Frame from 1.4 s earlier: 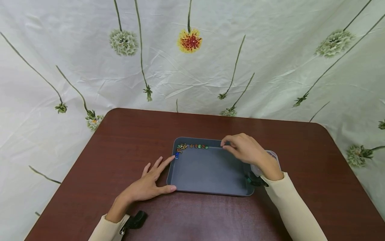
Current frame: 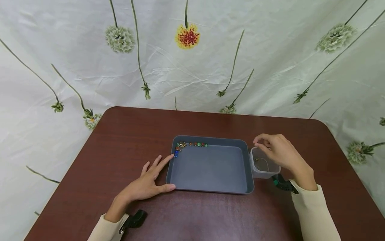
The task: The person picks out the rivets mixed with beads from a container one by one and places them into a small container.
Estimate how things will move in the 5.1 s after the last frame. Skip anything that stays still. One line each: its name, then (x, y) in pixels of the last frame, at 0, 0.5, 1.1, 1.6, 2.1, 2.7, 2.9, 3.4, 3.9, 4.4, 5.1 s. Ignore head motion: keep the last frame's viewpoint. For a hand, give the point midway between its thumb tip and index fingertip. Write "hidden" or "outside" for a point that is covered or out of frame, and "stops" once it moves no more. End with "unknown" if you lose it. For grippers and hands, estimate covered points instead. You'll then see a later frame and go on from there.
right hand: (246, 146) (250, 149) (248, 150) (249, 149) (243, 148) (227, 146) (220, 146) (206, 147) (193, 148) (183, 150) (173, 150)

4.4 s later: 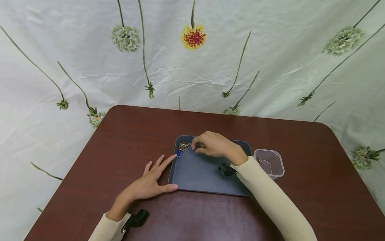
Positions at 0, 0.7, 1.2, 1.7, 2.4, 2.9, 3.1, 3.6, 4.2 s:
small metal rivet: hidden hidden hidden hidden (183, 147) (183, 148) (185, 149) (195, 148) (206, 146)
right hand: (186, 150) (176, 150) (176, 151) (176, 152) (177, 150) (176, 150) (177, 149) (189, 148) (198, 146)

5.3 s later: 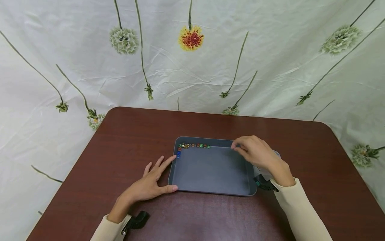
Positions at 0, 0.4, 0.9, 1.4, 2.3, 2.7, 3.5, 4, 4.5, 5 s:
small metal rivet: (233, 149) (243, 151) (250, 153) (257, 152) (258, 153) (259, 153) hidden hidden hidden hidden
right hand: (224, 149) (236, 151) (244, 154) (249, 154) (251, 154) (251, 154) (249, 155) (244, 152) (233, 149) (221, 148)

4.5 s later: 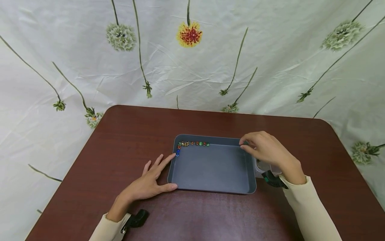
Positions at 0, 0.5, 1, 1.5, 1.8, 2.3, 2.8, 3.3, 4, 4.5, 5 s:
right hand: (233, 147) (220, 146) (208, 145) (198, 146) (193, 146) (184, 146) (178, 147) (178, 145) (179, 147) stops

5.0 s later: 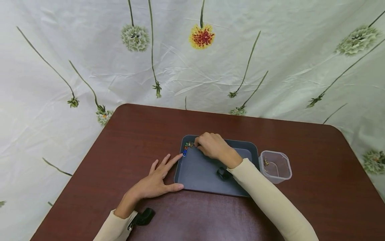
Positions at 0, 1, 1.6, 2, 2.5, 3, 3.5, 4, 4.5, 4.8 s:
small metal rivet: (196, 145) (197, 147) (201, 147) (215, 147) (233, 145) (255, 150) (265, 156) (270, 159) stops
right hand: (188, 147) (189, 148) (193, 148) (206, 147) (225, 145) (245, 150) (257, 156) (262, 159) stops

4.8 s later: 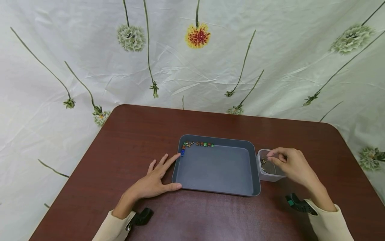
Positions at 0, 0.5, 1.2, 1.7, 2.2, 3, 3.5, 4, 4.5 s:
right hand: (260, 159) (259, 158) (258, 158) (257, 158) (252, 156) (226, 151) (213, 147) (200, 145) (190, 145)

